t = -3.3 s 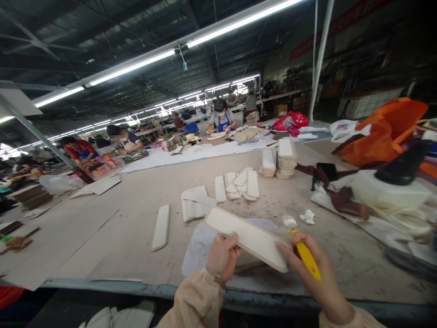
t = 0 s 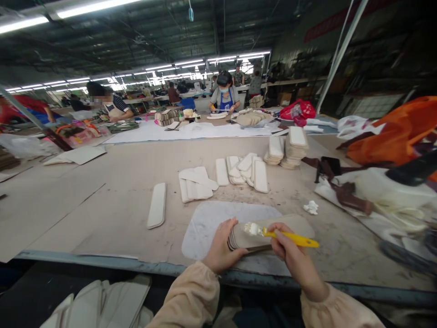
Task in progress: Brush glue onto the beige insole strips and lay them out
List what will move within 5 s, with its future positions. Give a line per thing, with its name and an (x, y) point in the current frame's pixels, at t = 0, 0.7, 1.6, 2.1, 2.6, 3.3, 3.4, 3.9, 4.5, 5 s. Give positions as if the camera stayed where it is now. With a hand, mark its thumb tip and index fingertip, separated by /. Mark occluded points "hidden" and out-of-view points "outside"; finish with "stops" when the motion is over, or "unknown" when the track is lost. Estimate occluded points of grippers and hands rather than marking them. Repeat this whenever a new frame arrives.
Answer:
yellow glue brush: (285, 237) (305, 224) (268, 243) (286, 238) (292, 235) (268, 237) (277, 234) (314, 231) (304, 251) (341, 237)
right hand: (275, 229)/(269, 233) (297, 218)/(292, 224) (257, 236)/(253, 245) (275, 231)/(271, 239) (279, 227)/(276, 236) (259, 230)/(258, 238) (267, 228)/(265, 236) (307, 226)/(303, 225) (300, 243)/(295, 245) (325, 227)/(320, 232)

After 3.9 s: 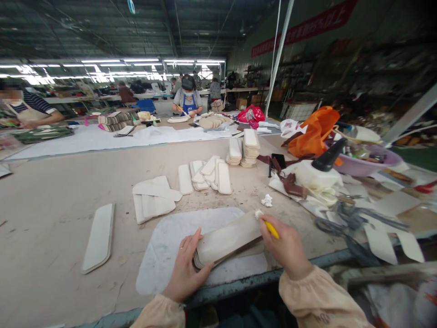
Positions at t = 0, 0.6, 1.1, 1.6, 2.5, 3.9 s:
yellow glue brush: (268, 226) (262, 249) (288, 226) (258, 248) (247, 255) (240, 238)
right hand: (263, 223)/(260, 222) (258, 241)/(255, 244) (276, 220)/(273, 225) (249, 242)/(245, 241) (241, 251)/(237, 248) (230, 234)/(229, 240)

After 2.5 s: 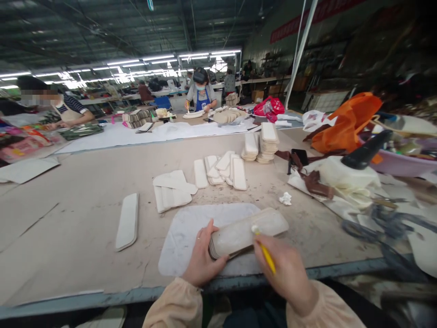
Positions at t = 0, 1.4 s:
yellow glue brush: (265, 251) (257, 234)
right hand: (258, 246)/(253, 244) (247, 229)/(245, 234)

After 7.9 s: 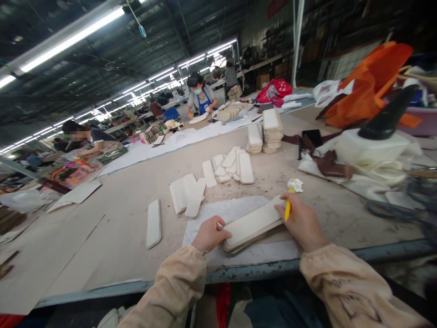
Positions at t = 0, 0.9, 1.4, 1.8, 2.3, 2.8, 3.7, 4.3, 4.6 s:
yellow glue brush: (289, 204) (276, 216) (300, 205) (331, 202) (311, 210) (312, 211) (307, 210) (308, 211) (316, 207)
beige insole strip: (255, 227) (255, 227) (257, 224) (271, 227) (294, 259) (292, 261) (290, 261) (296, 270) (303, 271)
white insert strip: (254, 223) (250, 224) (253, 222) (264, 223) (282, 250) (281, 252) (282, 253) (288, 261) (294, 264)
left hand: (229, 235)/(225, 228) (226, 232)/(228, 226) (226, 233)/(228, 225) (244, 230)/(240, 212) (275, 241)/(274, 243) (277, 243)/(273, 243) (276, 234)/(285, 237) (280, 241)/(294, 247) (298, 274)/(308, 285)
right hand: (278, 205)/(280, 200) (267, 218)/(269, 212) (286, 205)/(289, 200) (294, 200)/(311, 195) (284, 204)/(299, 205) (284, 205)/(298, 206) (281, 206)/(294, 207) (283, 205)/(297, 206) (290, 201)/(305, 201)

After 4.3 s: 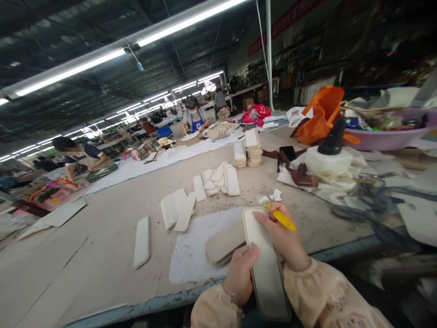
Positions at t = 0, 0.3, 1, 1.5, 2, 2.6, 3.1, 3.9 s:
yellow glue brush: (279, 215) (285, 211) (283, 211) (280, 210) (277, 211) (240, 248) (256, 214) (310, 205)
beige insole strip: (265, 263) (271, 265) (267, 271) (257, 260) (252, 258) (241, 256) (240, 258) (213, 163)
white insert strip: (265, 261) (271, 264) (267, 270) (258, 259) (253, 258) (242, 255) (241, 258) (212, 162)
left hand: (258, 244)/(271, 248) (274, 272)/(285, 284) (274, 299)/(282, 300) (260, 308)/(259, 295) (257, 307)/(255, 291) (232, 283)/(235, 275) (231, 286)/(234, 280) (211, 169)/(209, 168)
right hand: (258, 211)/(271, 211) (265, 207)/(278, 207) (263, 210)/(276, 209) (261, 208)/(274, 208) (258, 210)/(271, 209) (234, 253)/(234, 247) (248, 217)/(252, 213) (295, 198)/(301, 198)

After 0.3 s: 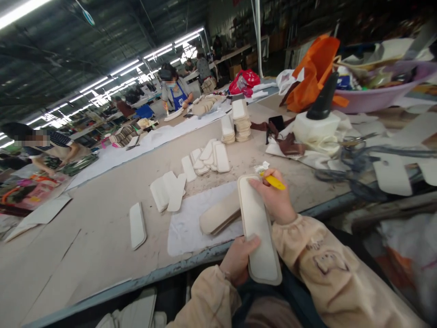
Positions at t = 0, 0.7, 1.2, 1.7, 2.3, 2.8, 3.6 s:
yellow glue brush: (272, 179) (270, 180) (267, 180) (264, 181) (230, 219) (244, 187) (295, 171)
beige insole strip: (258, 230) (254, 235) (246, 227) (241, 226) (231, 226) (231, 227) (197, 139)
white insert strip: (258, 229) (255, 234) (246, 227) (242, 226) (232, 225) (231, 227) (196, 139)
left hand: (260, 235)/(271, 243) (261, 256)/(268, 256) (249, 265)/(248, 255) (247, 265)/(245, 252) (224, 249)/(227, 242) (223, 251)/(227, 246) (196, 146)/(194, 146)
right hand: (252, 179)/(265, 177) (250, 181)/(263, 180) (249, 180)/(261, 179) (246, 182)/(258, 180) (224, 224)/(224, 219) (236, 190)/(241, 187) (281, 166)/(287, 165)

